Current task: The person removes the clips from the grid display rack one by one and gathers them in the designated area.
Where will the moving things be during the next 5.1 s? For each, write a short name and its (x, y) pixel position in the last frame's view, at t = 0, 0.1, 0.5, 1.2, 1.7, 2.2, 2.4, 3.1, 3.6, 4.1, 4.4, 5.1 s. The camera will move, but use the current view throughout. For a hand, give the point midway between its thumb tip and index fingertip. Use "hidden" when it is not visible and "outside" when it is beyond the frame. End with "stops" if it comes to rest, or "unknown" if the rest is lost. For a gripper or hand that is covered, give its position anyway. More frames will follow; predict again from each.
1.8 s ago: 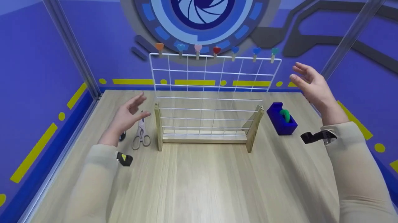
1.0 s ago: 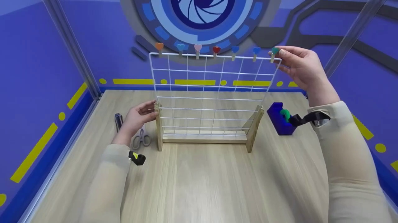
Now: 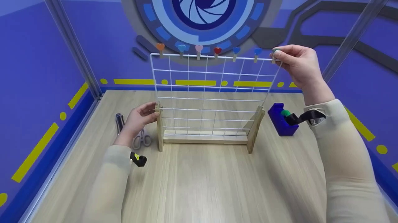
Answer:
teal heart clip: (275, 55) (274, 55) (282, 48) (265, 94) (232, 134) (214, 152) (210, 157) (209, 161) stops
right hand: (276, 55) (276, 54) (286, 48) (267, 92) (234, 134) (215, 152) (212, 157) (210, 161) (211, 160) (223, 143) (240, 119) (273, 46)

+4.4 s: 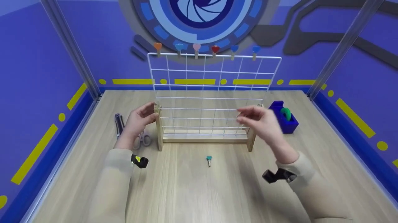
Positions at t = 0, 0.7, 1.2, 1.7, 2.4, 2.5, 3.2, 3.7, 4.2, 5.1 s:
blue heart clip: (255, 52) (255, 52) (255, 52) (255, 52) (257, 49) (259, 45) (254, 68) (240, 99) (224, 132) (215, 160)
right hand: (239, 118) (271, 43) (258, 51) (257, 54) (260, 49) (263, 45) (257, 64) (242, 100) (226, 133) (217, 160)

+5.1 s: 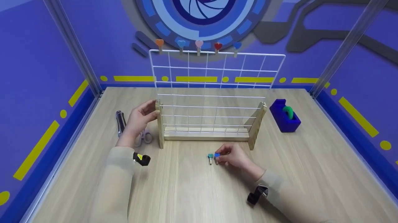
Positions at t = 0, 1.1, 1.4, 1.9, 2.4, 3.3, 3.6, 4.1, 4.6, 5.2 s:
right hand: (218, 158) (221, 155) (226, 144) (239, 119) (253, 71) (240, 45) (239, 49) (239, 49) (241, 47) (241, 53)

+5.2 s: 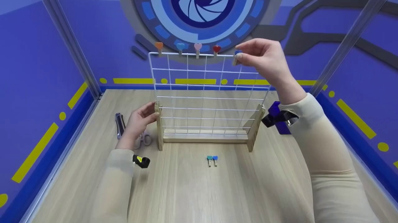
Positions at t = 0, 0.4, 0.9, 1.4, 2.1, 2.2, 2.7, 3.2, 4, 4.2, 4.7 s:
blue heart clip: (236, 58) (235, 78) (233, 104) (230, 130) (222, 154) (222, 156) (221, 160) stops
right hand: (240, 55) (236, 77) (234, 103) (231, 130) (223, 156) (223, 157) (222, 160) (222, 161) (228, 148) (229, 141) (236, 115)

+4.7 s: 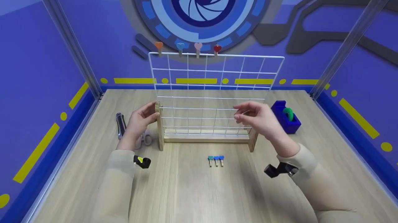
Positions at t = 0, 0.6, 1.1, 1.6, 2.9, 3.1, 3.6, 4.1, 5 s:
red heart clip: (217, 50) (217, 50) (217, 50) (217, 51) (226, 66) (227, 86) (228, 118) (231, 135) (229, 159)
right hand: (237, 115) (242, 62) (223, 45) (217, 52) (227, 65) (228, 81) (228, 119) (230, 137) (230, 160)

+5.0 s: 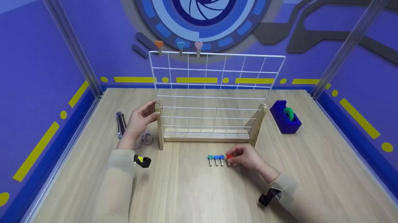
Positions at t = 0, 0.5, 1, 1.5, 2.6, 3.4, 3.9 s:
right hand: (230, 160) (229, 160) (228, 160) (232, 154) (227, 92) (208, 41) (199, 44)

